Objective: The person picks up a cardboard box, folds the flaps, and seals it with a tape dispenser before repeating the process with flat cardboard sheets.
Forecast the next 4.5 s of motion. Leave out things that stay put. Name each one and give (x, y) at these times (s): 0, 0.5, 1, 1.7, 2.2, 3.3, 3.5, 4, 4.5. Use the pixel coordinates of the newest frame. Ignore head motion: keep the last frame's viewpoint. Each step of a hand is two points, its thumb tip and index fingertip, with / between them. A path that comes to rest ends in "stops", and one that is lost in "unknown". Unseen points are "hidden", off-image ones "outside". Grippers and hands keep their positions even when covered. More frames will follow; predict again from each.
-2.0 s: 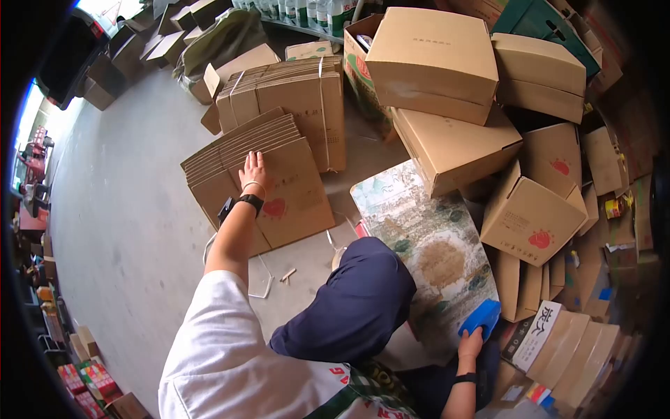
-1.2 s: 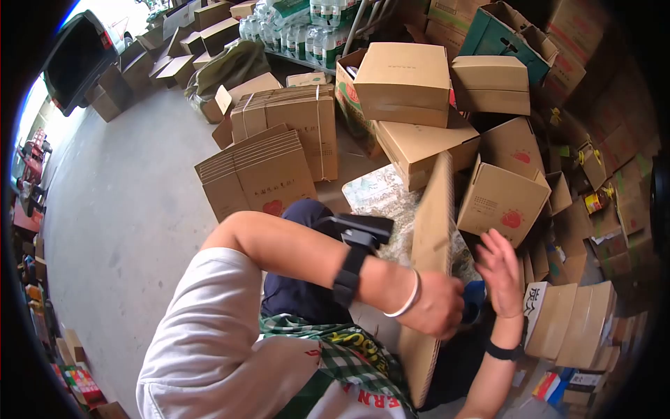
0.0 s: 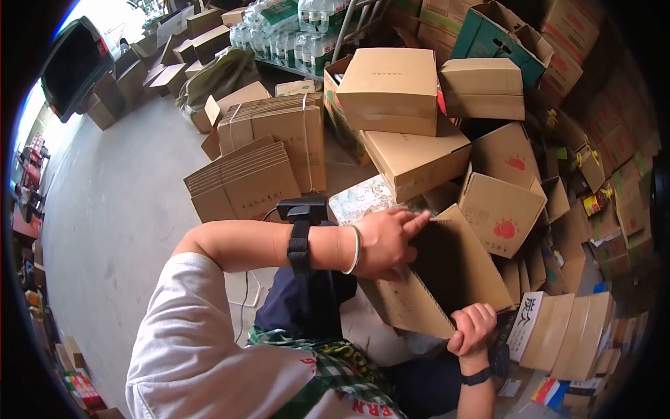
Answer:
blue tape dispenser: (468, 309) (468, 309) (468, 309) (469, 311) (493, 295) (446, 264) (440, 252) (441, 254) (472, 364)
brown cardboard box with red logo: (434, 272) (421, 296) (408, 297) (418, 260) (420, 266) (411, 265) (411, 265) (413, 265) (432, 274)
left hand: (396, 278)/(403, 255) (407, 321)/(407, 291) (424, 281)/(434, 241) (413, 216)/(430, 214) (413, 217)/(428, 217) (410, 186)/(400, 193) (402, 186)/(393, 192) (409, 208)/(417, 184) (411, 248)/(430, 217)
right hand: (451, 331)/(457, 319) (431, 331)/(436, 296) (424, 335)/(442, 317) (442, 310)/(451, 307) (487, 305)/(485, 308) (464, 276)/(457, 277) (456, 256)/(451, 267) (459, 257)/(453, 269) (482, 371)/(480, 374)

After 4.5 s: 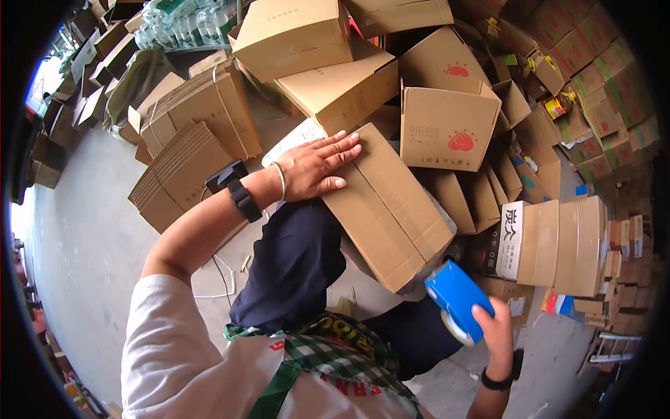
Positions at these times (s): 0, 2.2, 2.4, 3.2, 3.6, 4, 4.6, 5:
blue tape dispenser: (459, 301) hidden hidden hidden hidden (461, 217) (441, 222) (489, 205)
brown cardboard box with red logo: (382, 209) hidden hidden (515, 85) stops
brown cardboard box with red logo: (191, 183) hidden (345, 162) (385, 197) (415, 213) (391, 217) (373, 205) (372, 207)

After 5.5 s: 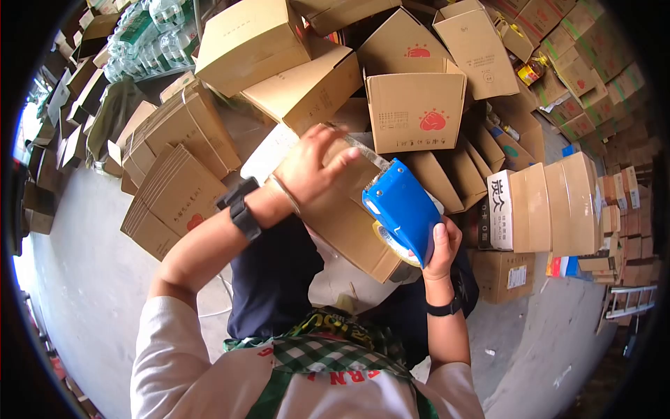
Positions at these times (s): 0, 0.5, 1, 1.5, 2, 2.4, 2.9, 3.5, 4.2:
blue tape dispenser: (403, 213) (366, 186) (358, 179) (439, 262) (440, 267) (425, 286) (494, 159) (420, 233) (426, 230)
brown cardboard box with red logo: (345, 215) (345, 215) (342, 209) (365, 208) (369, 211) (367, 208) outside (377, 21) (377, 21)
brown cardboard box with red logo: (180, 204) (180, 204) (180, 204) (180, 204) (180, 204) (180, 204) (180, 204) (180, 204) (195, 242)
left hand: (354, 153)/(346, 135) (305, 118)/(294, 132) (307, 147)/(298, 125) (329, 193)/(338, 149) (323, 184)/(334, 144) (336, 185)/(332, 162) outside (186, 196)/(171, 177) (186, 199)/(183, 201)
right hand: (442, 220)/(423, 222) (389, 187)/(390, 199) (377, 174)/(387, 195) (457, 264)/(461, 272) (445, 251)/(449, 267) (431, 267)/(433, 279) (518, 170)/(500, 181) (404, 252)/(409, 252) (412, 245)/(423, 237)

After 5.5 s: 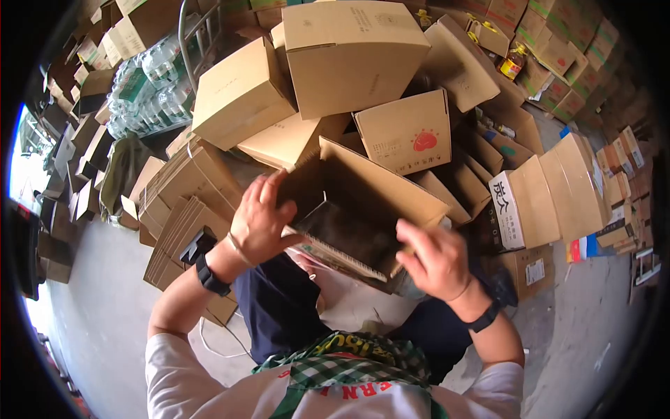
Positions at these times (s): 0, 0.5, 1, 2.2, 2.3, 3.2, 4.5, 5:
blue tape dispenser: hidden (424, 255) (434, 242) (388, 219) (387, 218) (365, 201) (450, 254) (450, 260)
brown cardboard box with red logo: (356, 215) (358, 211) (347, 221) (328, 220) (328, 220) (344, 236) (355, 228) (352, 223)
left hand: (301, 242)/(289, 211) (339, 228)/(340, 174) (321, 197)/(328, 170) (350, 189)/(355, 208) (356, 195)/(360, 207) (287, 195)/(292, 186) (368, 208)/(362, 177) (397, 242)/(380, 185)
right hand: (403, 251)/(403, 224) (404, 188)/(416, 157) (410, 254)/(432, 248) (422, 219)/(416, 222) (419, 217)/(414, 220) (354, 199)/(364, 200) (463, 252)/(476, 255) (449, 248)/(458, 256)

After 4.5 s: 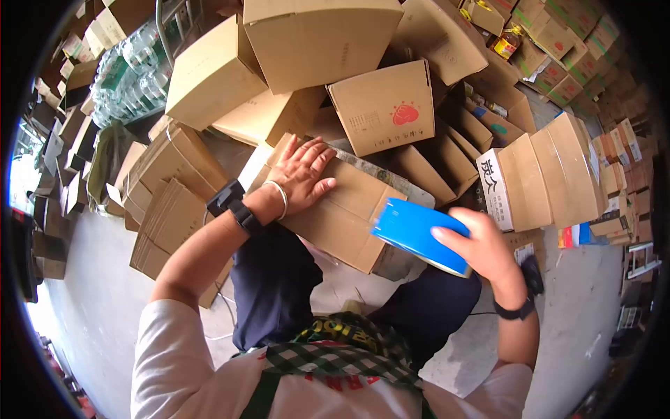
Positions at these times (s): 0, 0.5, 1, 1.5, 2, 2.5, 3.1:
blue tape dispenser: (421, 236) (425, 241) (391, 249) (367, 296) (328, 145) (404, 214) (395, 227)
brown cardboard box with red logo: (327, 204) (324, 200) (318, 199) (335, 207) (329, 30) stops
flat cardboard sheet with red logo: (176, 239) (176, 239) (176, 239) (176, 239) (176, 239) (183, 245) (169, 224)
left hand: (335, 184)/(331, 150) (368, 220)/(349, 158) (364, 212)/(350, 158) (281, 187)/(279, 177) (189, 178)/(167, 162) (183, 228)/(167, 215) (156, 236)/(152, 227)
right hand: (437, 233)/(452, 237) (425, 228)/(436, 237) (371, 252)/(393, 221) (353, 283)/(361, 259) (365, 115)/(357, 102) (406, 227)/(409, 209) (391, 201)/(398, 184)

